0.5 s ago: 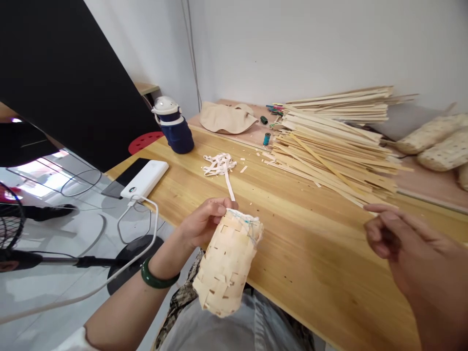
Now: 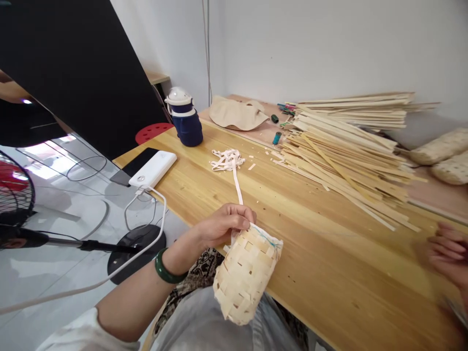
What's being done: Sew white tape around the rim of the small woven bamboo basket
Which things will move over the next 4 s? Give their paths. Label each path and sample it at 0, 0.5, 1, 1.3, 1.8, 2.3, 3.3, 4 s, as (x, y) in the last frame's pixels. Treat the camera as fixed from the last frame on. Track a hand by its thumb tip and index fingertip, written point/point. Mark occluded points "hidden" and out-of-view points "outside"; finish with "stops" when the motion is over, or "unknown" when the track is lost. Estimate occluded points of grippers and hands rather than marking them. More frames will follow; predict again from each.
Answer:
small woven bamboo basket: (247, 274) (257, 265) (263, 271) (264, 272) (267, 270) (269, 275) (265, 274) (261, 282)
long white tape: (237, 183) (241, 184) (243, 187) (244, 188) (246, 187) (246, 190) stops
sewing needle with teal thread: (334, 225) (289, 232) (278, 235) (280, 235) (284, 236) (283, 239) (294, 239) (285, 242)
left hand: (251, 226)/(246, 229) (254, 221)/(245, 226) (265, 231)/(256, 236) (264, 231)/(257, 236) (262, 225)/(254, 232) (264, 233)/(255, 239) (253, 225)/(242, 234) (255, 231)/(246, 238)
right hand: (429, 214)/(445, 239) (295, 235)/(290, 239) (288, 239)/(285, 248) (289, 237)/(288, 245) (291, 244)/(284, 245) (285, 247)/(289, 253) (298, 241)/(293, 248) (296, 247)/(285, 250)

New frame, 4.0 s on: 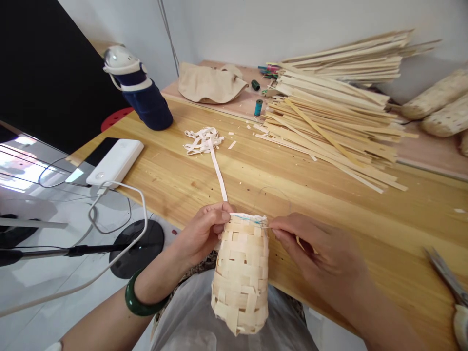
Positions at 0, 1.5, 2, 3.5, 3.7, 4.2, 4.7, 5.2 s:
small woven bamboo basket: (242, 273) (248, 273) (255, 264) (253, 268) (256, 272) (260, 272) (264, 278) (253, 280)
sewing needle with teal thread: (266, 225) (275, 223) (270, 224) (270, 233) (273, 235) (276, 236) stops
left hand: (233, 218)/(225, 226) (242, 223)/(236, 230) (244, 220)/(237, 228) (249, 229)/(240, 236) (250, 228)/(240, 237) (254, 232)/(245, 238) (252, 228)/(244, 237) (241, 223)/(232, 229)
right hand: (279, 230)/(267, 235) (291, 226)/(279, 226) (275, 233)/(272, 235) (272, 242)/(277, 246) (273, 245)/(278, 247) (277, 244)/(282, 250) (277, 242)/(285, 246) (281, 236)/(277, 240)

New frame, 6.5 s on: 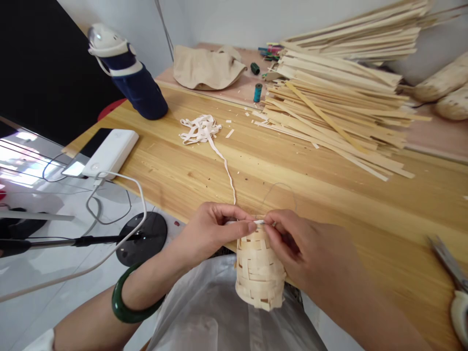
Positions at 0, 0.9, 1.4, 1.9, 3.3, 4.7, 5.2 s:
small woven bamboo basket: (260, 265) (259, 260) (252, 262) (240, 266) (265, 188) (278, 205) (272, 203)
long white tape: (226, 167) (228, 166) (228, 164) (226, 163) (227, 134) (229, 137) (229, 139)
sewing needle with teal thread: (263, 223) (274, 218) (279, 210) (292, 197) (287, 160) (285, 163) (290, 157)
left hand: (263, 226)/(259, 230) (260, 219)/(256, 228) (248, 211)/(238, 222) (236, 210)/(225, 219) (282, 161)/(283, 163) (286, 168)/(288, 159) (288, 167)/(291, 158)
right hand: (268, 226)/(268, 233) (282, 221)/(279, 229) (282, 221)/(286, 223) (303, 199)/(292, 203) (294, 160)/(286, 160) (285, 159)/(284, 173) (293, 152)/(291, 161)

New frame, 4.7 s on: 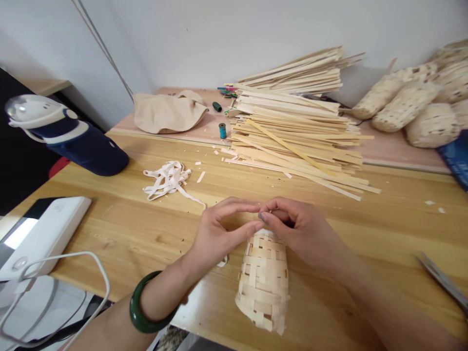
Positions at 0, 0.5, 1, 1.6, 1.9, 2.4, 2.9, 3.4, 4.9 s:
small woven bamboo basket: (263, 279) (256, 276) (245, 284) (247, 284) (251, 277) (258, 277) (257, 268) (259, 268) (257, 272)
sewing needle with teal thread: (261, 215) (264, 211) (268, 204) (259, 211) (261, 210) (264, 210) (265, 203) (262, 209) (265, 208)
left hand: (263, 223)/(263, 211) (264, 222)/(267, 207) (263, 219)/(262, 226) (264, 218)/(265, 226) (260, 214)/(261, 223) (264, 224)/(263, 222) (258, 216)/(261, 219) (261, 216)/(259, 220) (263, 226)/(262, 226)
right hand: (260, 213)/(263, 227) (266, 206)/(266, 215) (274, 197)/(274, 207) (262, 211)/(260, 219) (264, 208)/(267, 218) (267, 208)/(267, 217) (266, 205)/(261, 216) (262, 211)/(262, 223) (262, 219)/(260, 222)

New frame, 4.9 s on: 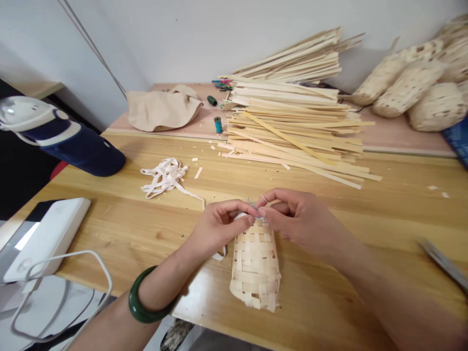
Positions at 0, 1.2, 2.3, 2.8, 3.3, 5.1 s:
small woven bamboo basket: (256, 263) (263, 247) (260, 252) (258, 246) (255, 241) outside
long white tape: (193, 195) (193, 192) (194, 192) (190, 192) (185, 193) (156, 245)
sewing needle with teal thread: (263, 200) (261, 201) (258, 203) (259, 202) (267, 191) hidden
left hand: (260, 218)/(260, 219) (248, 207)/(253, 205) (242, 212)/(243, 217) (232, 200)/(232, 207) (235, 209)/(233, 216) (157, 309)/(166, 313)
right hand: (260, 212)/(258, 215) (254, 217)/(249, 211) (253, 206)/(262, 209) (257, 204)/(265, 207) (266, 191)/(269, 194) unknown

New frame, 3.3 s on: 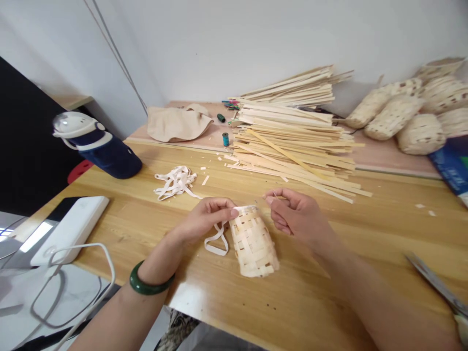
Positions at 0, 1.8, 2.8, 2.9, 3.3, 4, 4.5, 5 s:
small woven bamboo basket: (253, 242) outside (255, 345) (254, 344) (246, 349) (243, 346) outside outside
long white tape: (196, 196) (174, 234) (207, 221) (207, 221) (206, 222) (209, 221) stops
left hand: (238, 212)/(235, 219) (172, 285)/(176, 294) (255, 287)/(245, 296) (254, 286)/(243, 294) (255, 285)/(257, 286) (257, 302)/(256, 264) (258, 285)/(260, 284) (255, 276)/(260, 279)

